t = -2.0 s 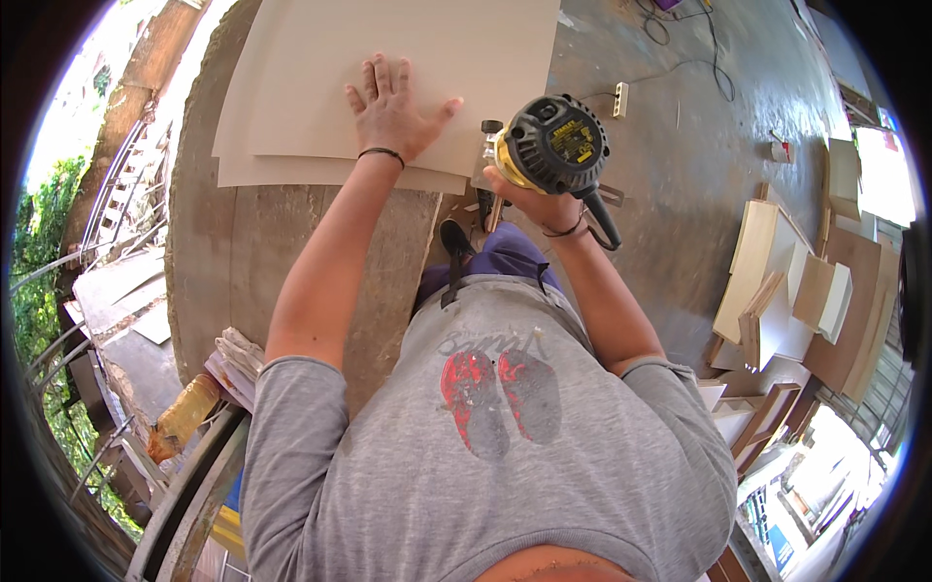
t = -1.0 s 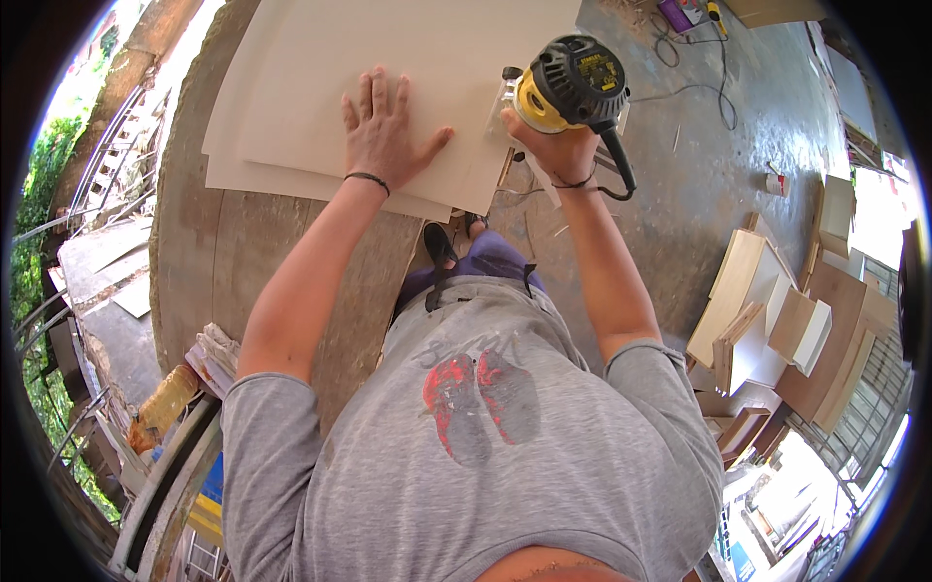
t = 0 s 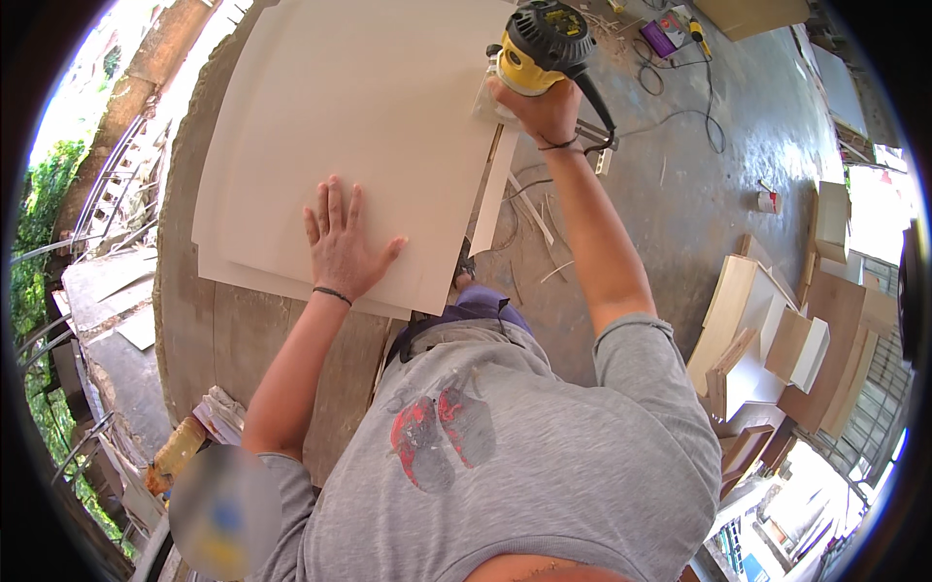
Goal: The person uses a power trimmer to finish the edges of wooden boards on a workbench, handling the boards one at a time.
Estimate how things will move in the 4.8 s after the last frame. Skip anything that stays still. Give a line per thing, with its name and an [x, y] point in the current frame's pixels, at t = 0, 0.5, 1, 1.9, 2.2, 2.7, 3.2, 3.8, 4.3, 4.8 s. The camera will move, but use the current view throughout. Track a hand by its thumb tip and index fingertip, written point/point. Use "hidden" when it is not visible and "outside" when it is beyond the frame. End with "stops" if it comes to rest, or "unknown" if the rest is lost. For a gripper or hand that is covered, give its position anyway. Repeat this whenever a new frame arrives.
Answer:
yellow and black power trimmer: [537, 51] [549, 8] outside outside [687, 12] [574, 152] [513, 223] [553, 54] outside [567, 6]
long cream laminate offcut strip: [494, 192] [494, 192] [494, 192] [494, 192] [567, 203] hidden hidden hidden hidden hidden
left hand: [397, 238]/[352, 185] [395, 247]/[350, 191] [393, 254]/[351, 195] [516, 224]/[488, 182] [559, 253]/[551, 255] [392, 157]/[362, 128] unknown
right hand: [491, 83]/[521, 56] [508, 37]/[532, 21] [514, 12]/outside [587, 7]/outside [639, 13]/[662, 6] [508, 176]/[517, 146] [467, 232]/[485, 193] [497, 83]/[519, 62] outside outside

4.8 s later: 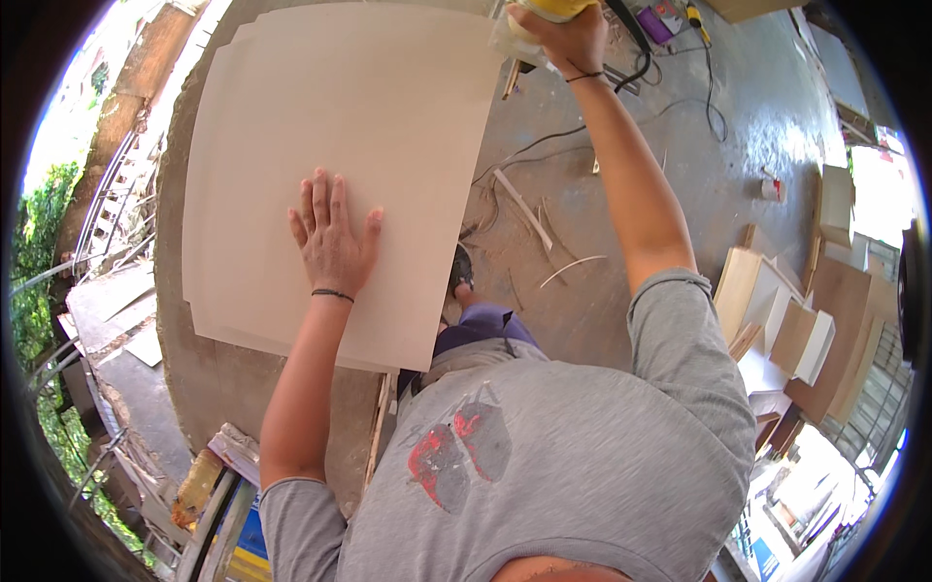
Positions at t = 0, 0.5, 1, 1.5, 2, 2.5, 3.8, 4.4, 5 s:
yellow and black power trimmer: [550, 12] [495, 72] [512, 118] [490, 258] [453, 357] [564, 382] [642, 328] [676, 336] [675, 343]
cream laminated board: [342, 172] [342, 172] [342, 172] [342, 172] [342, 172] [342, 172] [328, 160] [341, 200] [309, 231]
left hand: [373, 210]/[336, 176] [377, 204]/[337, 170] [383, 194]/[341, 158] [387, 178]/[343, 142] [388, 166]/[348, 130] [442, 258]/[419, 205] [458, 206]/[442, 147] [447, 246]/[467, 202] [323, 352]/[348, 327]
right hand: [508, 8]/outside [487, 51]/[502, 30] [462, 157]/[480, 121] [434, 290]/[441, 265] [435, 370]/[454, 316] [509, 382]/[533, 369] [595, 327]/[632, 307] [645, 329]/[674, 318] [643, 338]/[674, 323]

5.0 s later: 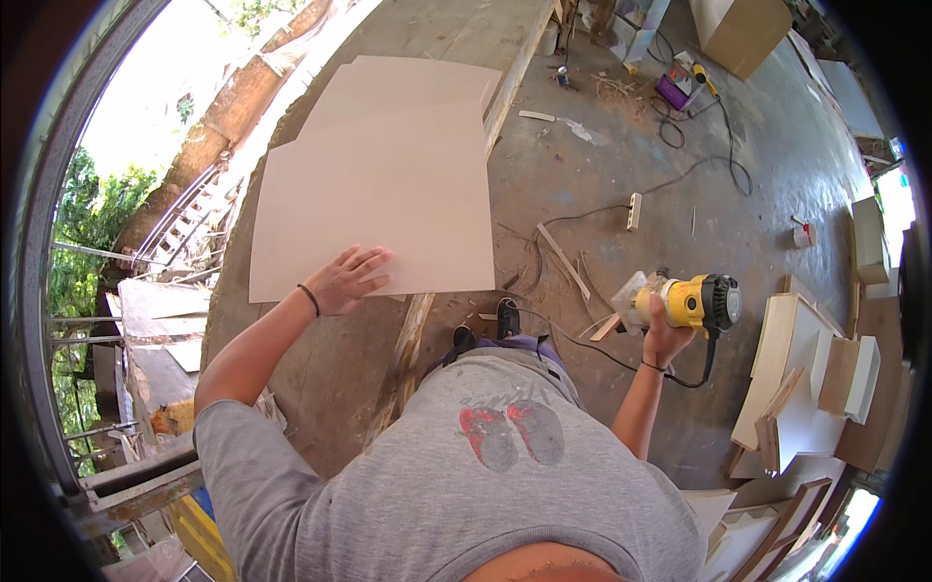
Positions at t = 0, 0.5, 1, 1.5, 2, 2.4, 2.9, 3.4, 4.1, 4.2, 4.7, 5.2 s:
yellow and black power trimmer: [690, 301] [677, 289] [656, 253] [558, 219] [519, 238] [504, 215] [499, 227] [496, 273] [500, 327] [521, 345] [550, 329] [503, 300]
cream laminated board: [376, 204] [376, 203] [386, 219] [384, 226] [369, 217] [361, 229] stops
left hand: [362, 302]/[389, 277] [492, 233]/[481, 186] [477, 287]/[461, 244] [337, 279]/[299, 293] [388, 239]/[352, 215] [398, 237]/[368, 210] [401, 234]/[369, 208] [404, 232]/[370, 205] [405, 235]/[375, 207] [425, 251]/[398, 218] [461, 288]/[447, 243] [423, 224]/[392, 194]
right hand: [656, 296]/[686, 285] [640, 286]/[674, 272] [613, 262]/[644, 238] [516, 253]/[528, 217] [476, 272]/[487, 246] [462, 251]/[479, 222] [459, 262]/[474, 230] [450, 304]/[461, 277] [454, 344]/[460, 317] [469, 352]/[477, 323] [494, 340]/[508, 312] [460, 316]/[464, 293]

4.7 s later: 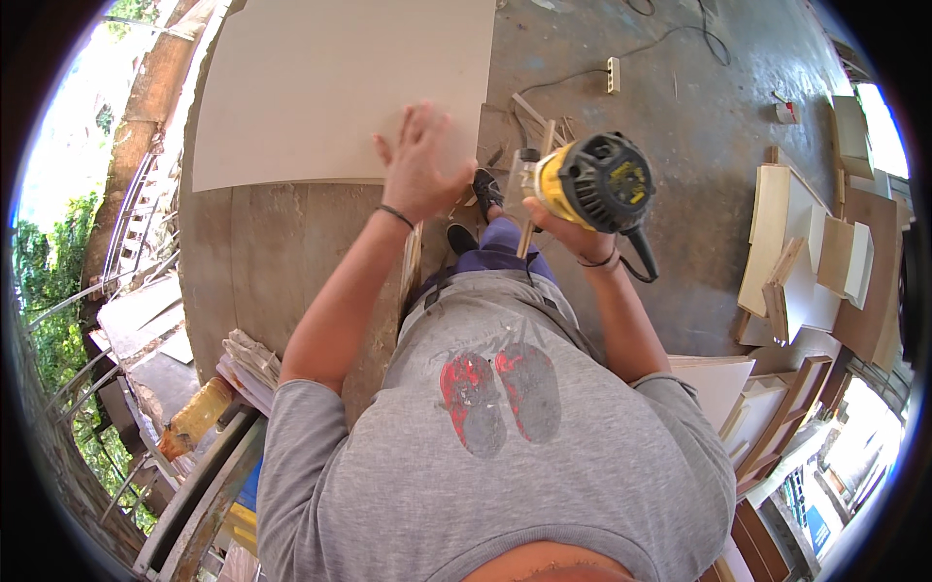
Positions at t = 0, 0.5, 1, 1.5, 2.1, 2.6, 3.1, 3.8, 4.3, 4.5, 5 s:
yellow and black power trimmer: [591, 183] [523, 160] [528, 72] [526, 25] outside outside outside outside [670, 33] [673, 42] [729, 138]
cream laminated board: [347, 84] [347, 84] [347, 84] [347, 84] [347, 84] [347, 84] [347, 84] [347, 84] [361, 40] [366, 43] [319, 81]
left hand: [463, 157]/[435, 110] [401, 96]/[355, 73] [408, 101]/[358, 78] [409, 103]/[359, 80] [406, 108]/[360, 81] [401, 114]/[359, 84] [396, 119]/[354, 89] [484, 9]/outside [483, 2]/outside [484, 25]/[484, 2] [396, 166]/[388, 162]
right hand: [524, 208]/[538, 170] [472, 189]/[473, 160] [471, 116]/[481, 81] [474, 74]/[493, 30] unknown

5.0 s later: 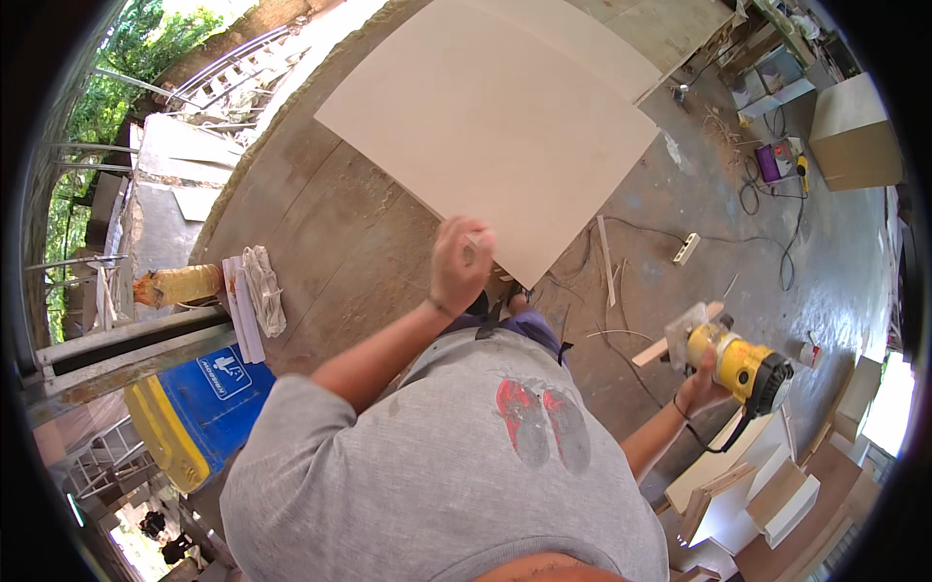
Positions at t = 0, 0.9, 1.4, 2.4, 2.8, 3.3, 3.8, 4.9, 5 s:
yellow and black power trimmer: [737, 367] [755, 398] [769, 389] [764, 395] [784, 388] [824, 324] [839, 308] [778, 393] [782, 392]
cream laminated board: [488, 131] [478, 122] [462, 67] [504, 15] outside outside [629, 13] stops
cream laminated board with brown streak: [590, 41] [590, 41] [590, 41] [590, 41] [590, 41] [590, 41] [590, 41] [493, 112] [492, 108]
left hand: [490, 233]/[486, 224] [438, 229]/[440, 225] [357, 83]/[355, 108] outside outside [599, 17]/[596, 25] [638, 3]/outside [426, 206]/[429, 215] [430, 212]/[435, 221]
right hand: [713, 348]/[746, 349] [735, 380]/[759, 381] [757, 373]/[769, 376] [760, 380]/[766, 387] [786, 369]/[784, 374] [825, 318]/[825, 324] [841, 295]/[835, 288] [772, 384]/[785, 380] [772, 385]/[786, 380]

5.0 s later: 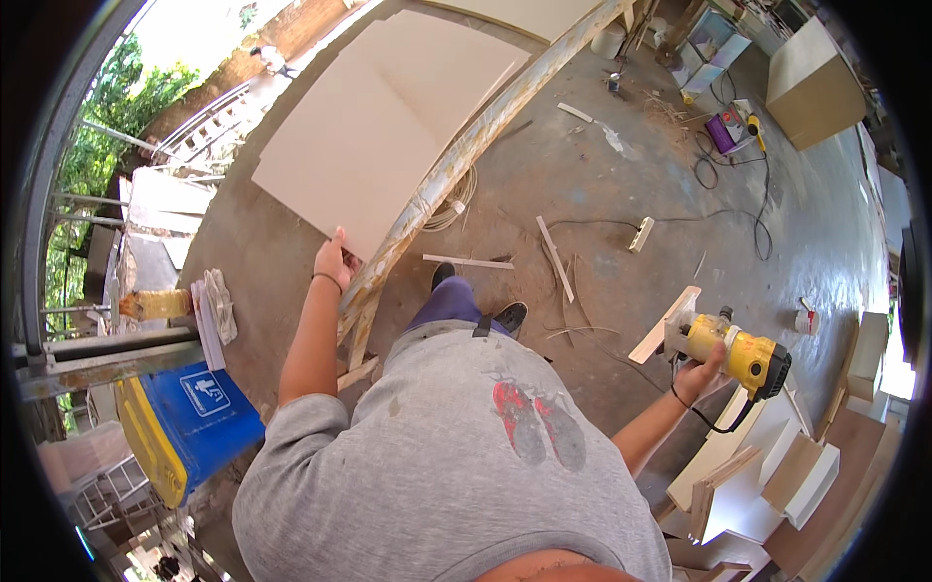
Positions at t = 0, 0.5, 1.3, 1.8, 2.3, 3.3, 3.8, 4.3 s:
yellow and black power trimmer: [738, 352] [719, 352] [637, 338] [496, 220] [457, 188] [431, 214] [413, 258] [410, 283]
cream laminated board with brown streak: [379, 128] [386, 139] [395, 131] [375, 145] [346, 165] stops
left hand: [339, 226]/[346, 234] [358, 260]/[360, 257] [348, 200]/[329, 215] [372, 205]/[354, 170] [362, 246]/[376, 197] [371, 239]/[382, 194] stops
right hand: [720, 345]/[744, 339] [695, 342]/[720, 335] [601, 329]/[654, 315] [446, 232]/[465, 213] [414, 205]/[436, 187] [385, 232]/[406, 214] [372, 265]/[384, 251] [371, 291]/[384, 271]

